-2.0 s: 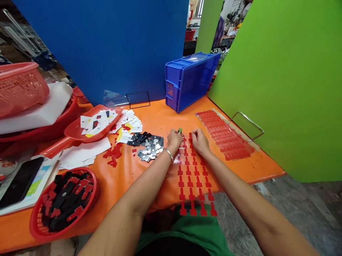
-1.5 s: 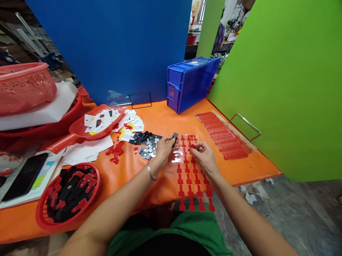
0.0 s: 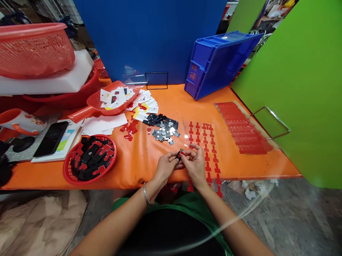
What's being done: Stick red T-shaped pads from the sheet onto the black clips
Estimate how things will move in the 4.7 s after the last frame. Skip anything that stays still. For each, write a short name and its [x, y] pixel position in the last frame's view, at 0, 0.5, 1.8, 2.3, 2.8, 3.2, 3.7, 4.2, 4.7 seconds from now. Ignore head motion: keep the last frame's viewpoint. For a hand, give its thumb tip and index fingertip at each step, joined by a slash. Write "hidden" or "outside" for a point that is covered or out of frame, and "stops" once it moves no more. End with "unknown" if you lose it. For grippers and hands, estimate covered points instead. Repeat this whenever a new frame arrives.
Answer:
black clip: [180, 154] [180, 154] [180, 155] [180, 155] [179, 155] [179, 156] [163, 151] hidden hidden
red T-shaped pad: [183, 153] [183, 153] [181, 153] [180, 153] [180, 153] [179, 155] [165, 150] hidden hidden
left hand: [180, 160]/[181, 154] [180, 160]/[181, 154] [181, 156]/[181, 154] [181, 156]/[181, 154] [181, 156]/[180, 154] [181, 156]/[181, 155] [159, 151]/[163, 148] [88, 147]/[91, 139] [149, 161]/[153, 157]
right hand: [181, 154]/[190, 146] [182, 154]/[190, 146] [185, 152]/[184, 153] [184, 151]/[184, 152] [182, 151]/[183, 150] [182, 150]/[184, 156] [182, 148]/[182, 156] [171, 138]/[170, 139] [175, 137]/[174, 138]

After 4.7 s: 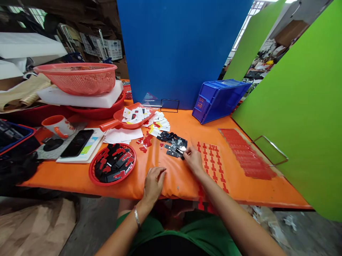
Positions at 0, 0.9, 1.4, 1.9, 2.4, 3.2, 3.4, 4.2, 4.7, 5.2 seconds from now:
black clip: [183, 149] [175, 168] [175, 169] [207, 142] [212, 140] [212, 141] [213, 141] [183, 174] [182, 171] [183, 171]
red T-shaped pad: hidden hidden hidden [218, 146] [218, 146] [222, 145] [228, 144] [212, 163] [188, 169] [186, 169]
left hand: [163, 172]/[167, 169] [173, 170]/[175, 169] [176, 168]/[176, 169] [211, 145]/[207, 147] [216, 140]/[213, 143] [214, 142]/[211, 143] [216, 141]/[214, 142] [186, 175]/[185, 174] [183, 176]/[184, 170] [185, 176]/[186, 171]
right hand: [186, 153]/[185, 154] [185, 173]/[179, 165] [199, 157]/[195, 155] [217, 146]/[215, 146] [217, 145]/[214, 146] [223, 143]/[224, 145] [227, 142]/[229, 144] [212, 161]/[217, 163] [187, 170]/[191, 170] [185, 170]/[189, 170]

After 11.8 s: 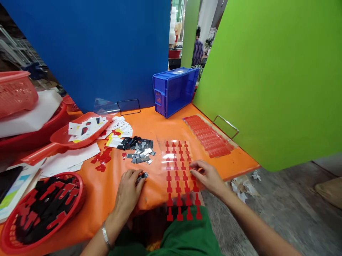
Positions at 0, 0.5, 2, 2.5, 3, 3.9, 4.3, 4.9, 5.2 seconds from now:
black clip: [142, 177] [140, 179] [142, 173] [138, 173] [134, 173] [139, 176] [140, 175] [129, 174] [134, 174]
left hand: [143, 177]/[143, 172] [173, 169]/[172, 158] [145, 174]/[145, 171] unknown
right hand: [192, 169]/[191, 168] [179, 154]/[176, 156] [178, 155]/[176, 155] [177, 155]/[175, 154] [176, 153]/[177, 154] [176, 153]/[177, 156] [176, 154]/[177, 156] [186, 147]/[184, 148] [192, 149]/[191, 151]

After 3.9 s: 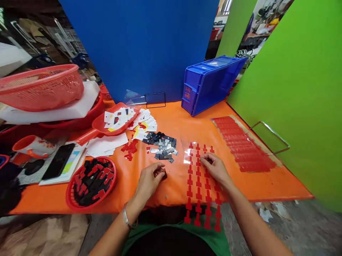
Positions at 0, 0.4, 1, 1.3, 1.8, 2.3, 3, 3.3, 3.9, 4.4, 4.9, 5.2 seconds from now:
clear sheet of red T-shaped pads: [203, 180] [203, 180] [203, 180] [203, 180] [203, 180] [205, 181] [199, 181] [200, 153] [203, 160] [201, 157] stops
black clip: [162, 173] [162, 171] [153, 169] [157, 169] stops
left hand: [163, 172]/[165, 166] [161, 173]/[164, 172] [170, 173]/[172, 169] [182, 184]/[185, 182] [184, 192]/[185, 190] [193, 222]/[190, 224] [179, 204]/[176, 213] [146, 161]/[148, 157] [184, 189]/[187, 183] [186, 186]/[189, 179] stops
right hand: [201, 158]/[202, 160] [201, 158]/[201, 160] [214, 153]/[212, 154] [220, 157]/[218, 158] [215, 152]/[212, 153] [215, 152]/[214, 152] [193, 181]/[180, 182] [210, 142]/[209, 141] [208, 152]/[207, 148] [195, 182]/[193, 185] [193, 183]/[192, 188] [195, 184]/[195, 187]

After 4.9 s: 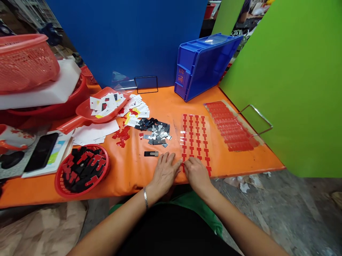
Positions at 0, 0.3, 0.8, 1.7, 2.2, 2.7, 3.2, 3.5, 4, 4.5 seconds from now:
black clip: [151, 154] [151, 154] [160, 154] [176, 154] [173, 161] stops
red T-shaped pad: [184, 168] [184, 167] [185, 167] [185, 171] [178, 161] stops
left hand: [179, 167]/[182, 160] [179, 168]/[181, 160] [159, 154]/[161, 148] [180, 152]/[174, 152] [174, 167]/[176, 160] [174, 167]/[176, 160] [174, 167]/[176, 160] [174, 166]/[177, 160] stops
right hand: [186, 164]/[184, 169] [188, 165]/[187, 167] [185, 166]/[189, 166] [185, 171]/[190, 169] [176, 161]/[181, 160] [173, 161]/[179, 161] stops

